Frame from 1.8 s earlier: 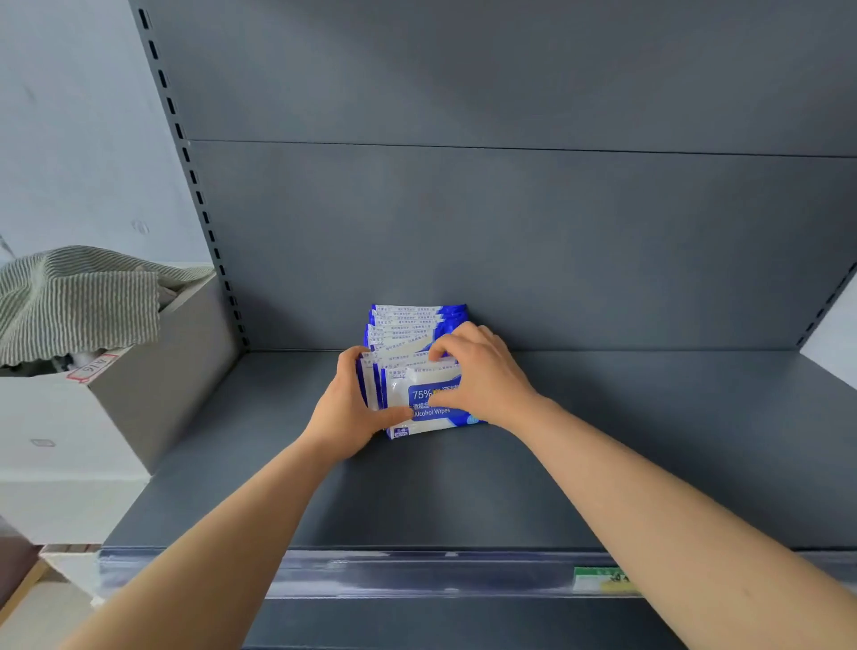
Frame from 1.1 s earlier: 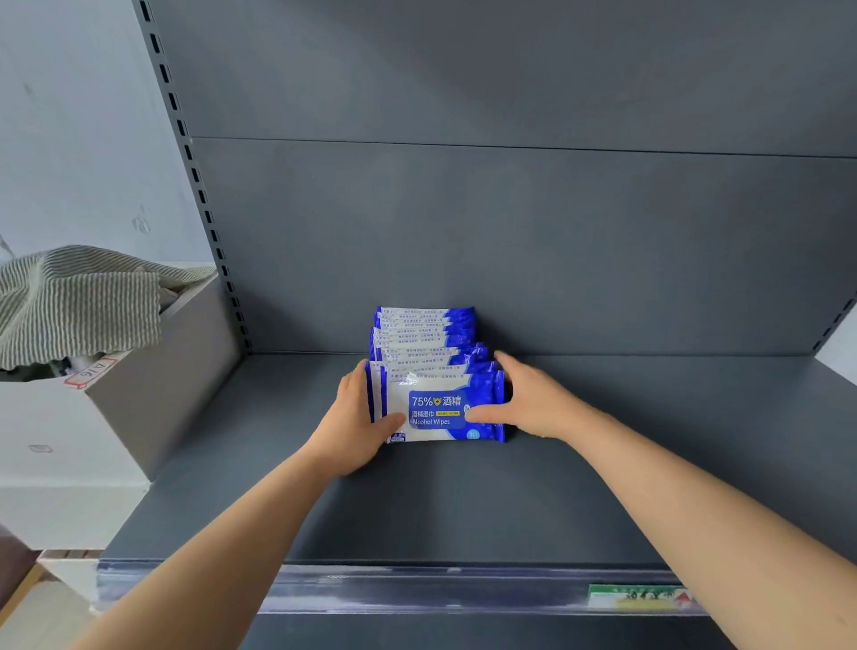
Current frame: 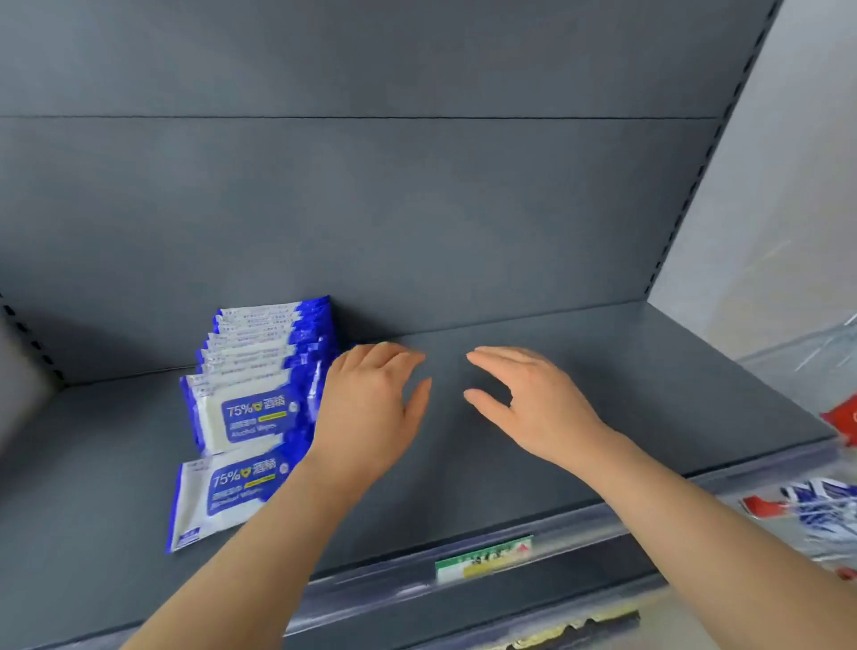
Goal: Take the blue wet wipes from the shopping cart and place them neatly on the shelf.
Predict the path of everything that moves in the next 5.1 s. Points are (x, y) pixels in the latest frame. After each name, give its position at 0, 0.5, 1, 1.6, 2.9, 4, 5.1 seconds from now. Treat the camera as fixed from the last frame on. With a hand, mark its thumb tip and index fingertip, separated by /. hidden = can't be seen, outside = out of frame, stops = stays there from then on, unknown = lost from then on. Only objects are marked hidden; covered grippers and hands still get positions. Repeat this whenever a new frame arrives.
blue wet wipes pack: hidden hidden hidden hidden (828, 473) (853, 514) outside
left hand: (423, 380)/(417, 367) (825, 405)/(812, 388) outside outside (815, 474)/(810, 472) (837, 507)/(826, 506) outside
right hand: (466, 388)/(466, 349) outside outside outside outside outside outside

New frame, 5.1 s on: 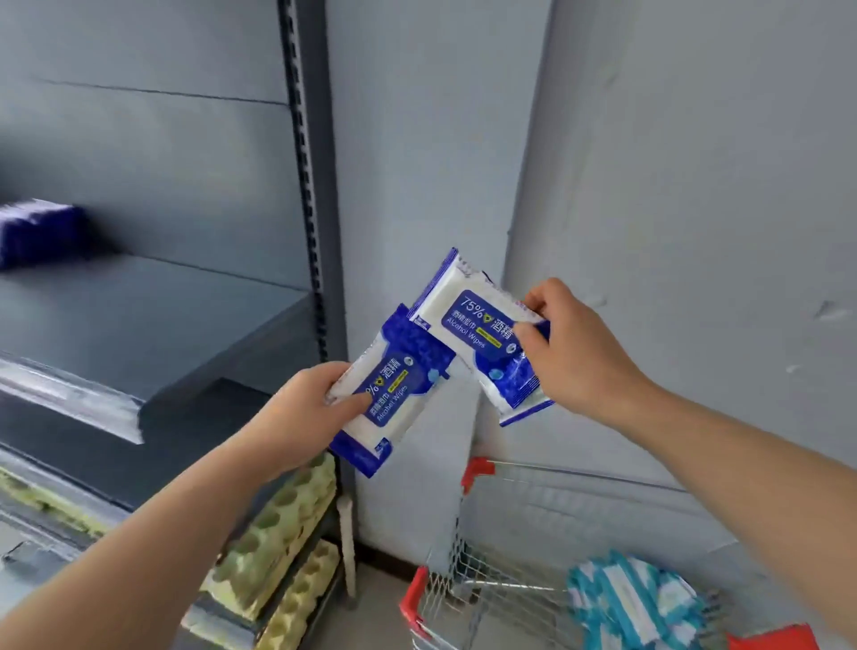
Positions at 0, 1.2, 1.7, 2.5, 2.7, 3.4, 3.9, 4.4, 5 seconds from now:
blue wet wipes pack: (390, 389) outside outside outside outside outside outside outside outside
blue wet wipes pack: (479, 326) outside outside outside outside outside outside outside outside
blue wet wipes pack: (516, 399) outside outside stops
left hand: (372, 391)/(374, 387) outside outside outside outside outside outside outside outside
right hand: (522, 314)/(523, 310) (27, 214)/(28, 211) outside outside outside outside outside outside (8, 269)/(58, 252)

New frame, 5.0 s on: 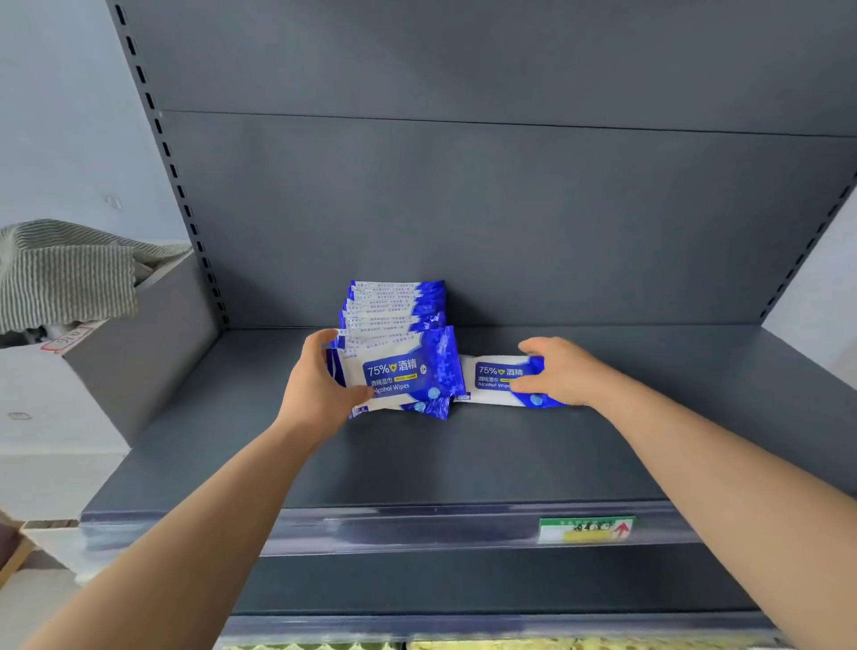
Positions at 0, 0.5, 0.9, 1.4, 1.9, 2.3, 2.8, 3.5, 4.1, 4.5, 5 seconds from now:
blue wet wipes pack: (399, 373) (391, 372) (366, 389) (359, 388) hidden hidden hidden hidden hidden hidden hidden
blue wet wipes pack: (506, 379) (493, 377) (450, 397) (445, 397) (396, 420) hidden hidden hidden hidden hidden hidden
blue wet wipes pack: (573, 382) (573, 382) (573, 382) (553, 367) (465, 394) (414, 407) (390, 411) (362, 437) hidden hidden hidden
left hand: (375, 391)/(341, 337) (374, 391)/(344, 345) (405, 399)/(350, 340) (397, 397)/(351, 342) (419, 394)/(354, 329) (386, 417)/(342, 321) (381, 413)/(368, 357) (505, 401)/(499, 379) outside outside outside
right hand: (515, 387)/(522, 349) (504, 379)/(496, 365) (475, 368)/(482, 334) (551, 358)/(549, 354) (473, 414)/(477, 404) (444, 422)/(453, 388) (414, 426)/(414, 359) (560, 410)/(562, 375) outside outside outside

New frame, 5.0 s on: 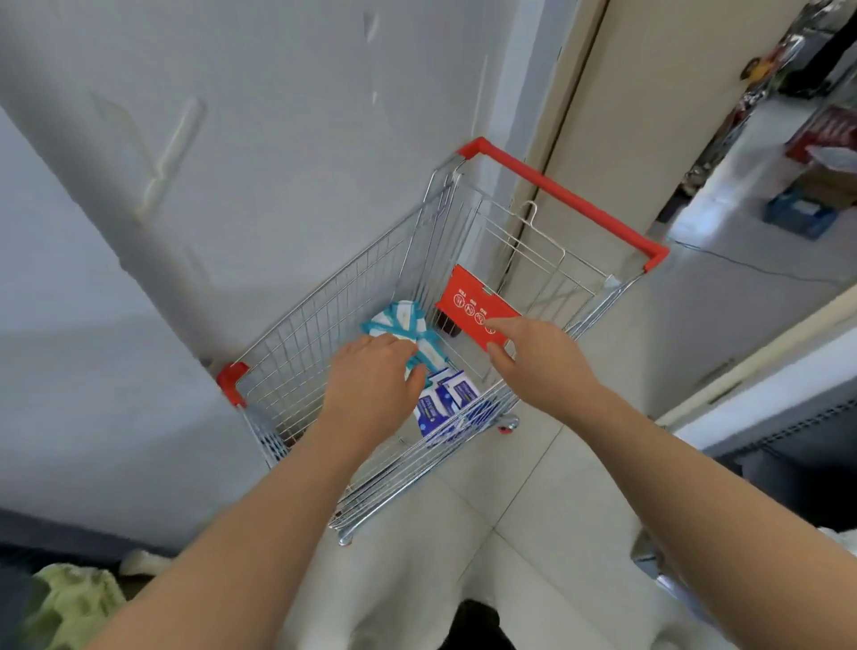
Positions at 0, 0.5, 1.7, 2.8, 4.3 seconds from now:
blue wet wipes pack: hidden (445, 370) (447, 425) (421, 418) hidden
pair of blue wet wipes packs: hidden (475, 358) (480, 401) (457, 398) hidden
left hand: (425, 355)/(416, 339) (428, 334)/(421, 330) (442, 414)/(431, 406) (417, 408)/(411, 403) unknown
right hand: (492, 337)/(493, 332) (472, 321)/(463, 317) (471, 387)/(469, 384) (449, 386)/(446, 381) unknown

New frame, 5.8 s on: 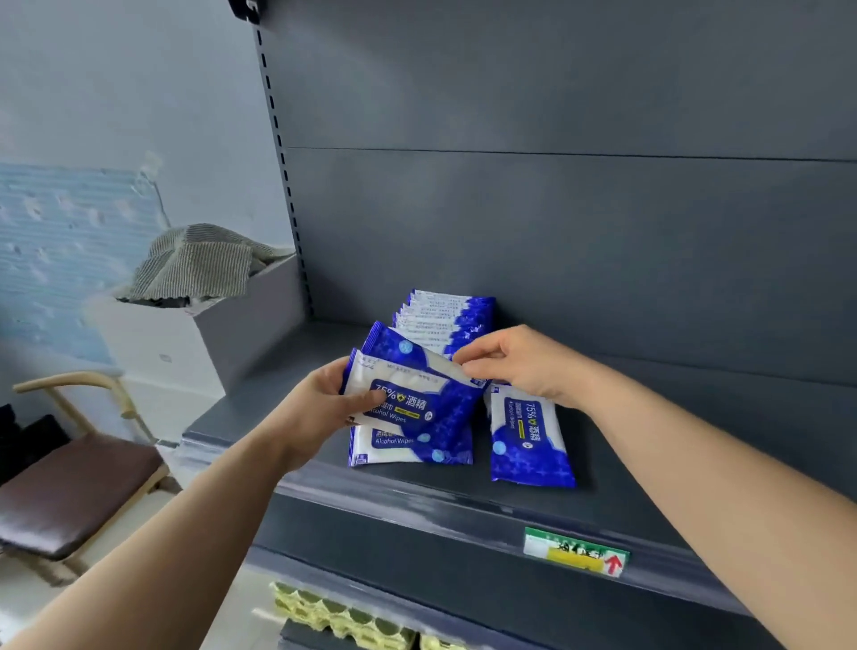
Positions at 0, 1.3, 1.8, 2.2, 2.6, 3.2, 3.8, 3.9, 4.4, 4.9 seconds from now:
blue wet wipes pack: (407, 401) (374, 385) (355, 386) hidden hidden hidden hidden hidden hidden hidden
blue wet wipes pack: (418, 355) (451, 363) (416, 409) (418, 391) (380, 394) (366, 406) hidden hidden hidden hidden
pair of blue wet wipes packs: (528, 433) (528, 433) (523, 433) (551, 401) (459, 407) (426, 436) (423, 415) (418, 422) (413, 451) (384, 436)
left hand: (385, 389)/(385, 372) (373, 370)/(382, 369) (392, 405)/(373, 382) (397, 388)/(376, 365) (378, 370)/(376, 376) (393, 399)/(379, 382) (401, 405)/(389, 370) (399, 419)/(386, 374) (389, 441)/(392, 371) (371, 431)/(372, 384)
right hand: (463, 370)/(452, 359) (472, 375)/(473, 365) (509, 427)/(546, 422) (548, 403)/(549, 391) (482, 414)/(482, 391) (429, 445)/(436, 395) (432, 429)/(480, 338) (430, 436)/(478, 324) (420, 471)/(447, 357) (418, 456)/(463, 354)

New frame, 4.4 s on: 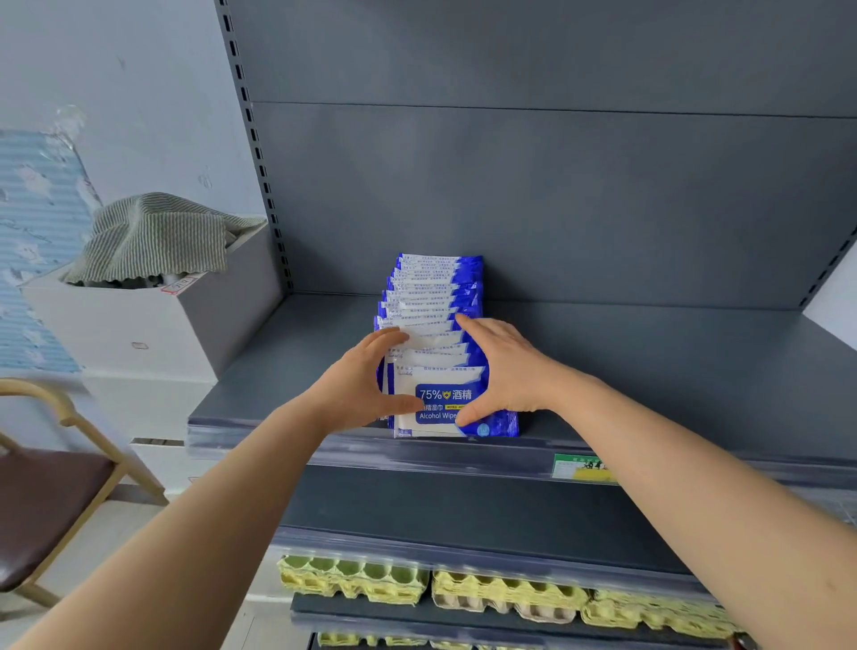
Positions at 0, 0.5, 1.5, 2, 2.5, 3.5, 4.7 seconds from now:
pair of blue wet wipes packs: (451, 401) (418, 392) (431, 400) hidden hidden hidden hidden
left hand: (419, 398)/(407, 332) (396, 391)/(388, 347) (669, 390)/(657, 373) outside outside outside outside
right hand: (453, 421)/(459, 313) (446, 408)/(472, 310) (731, 404)/(725, 374) outside outside outside outside

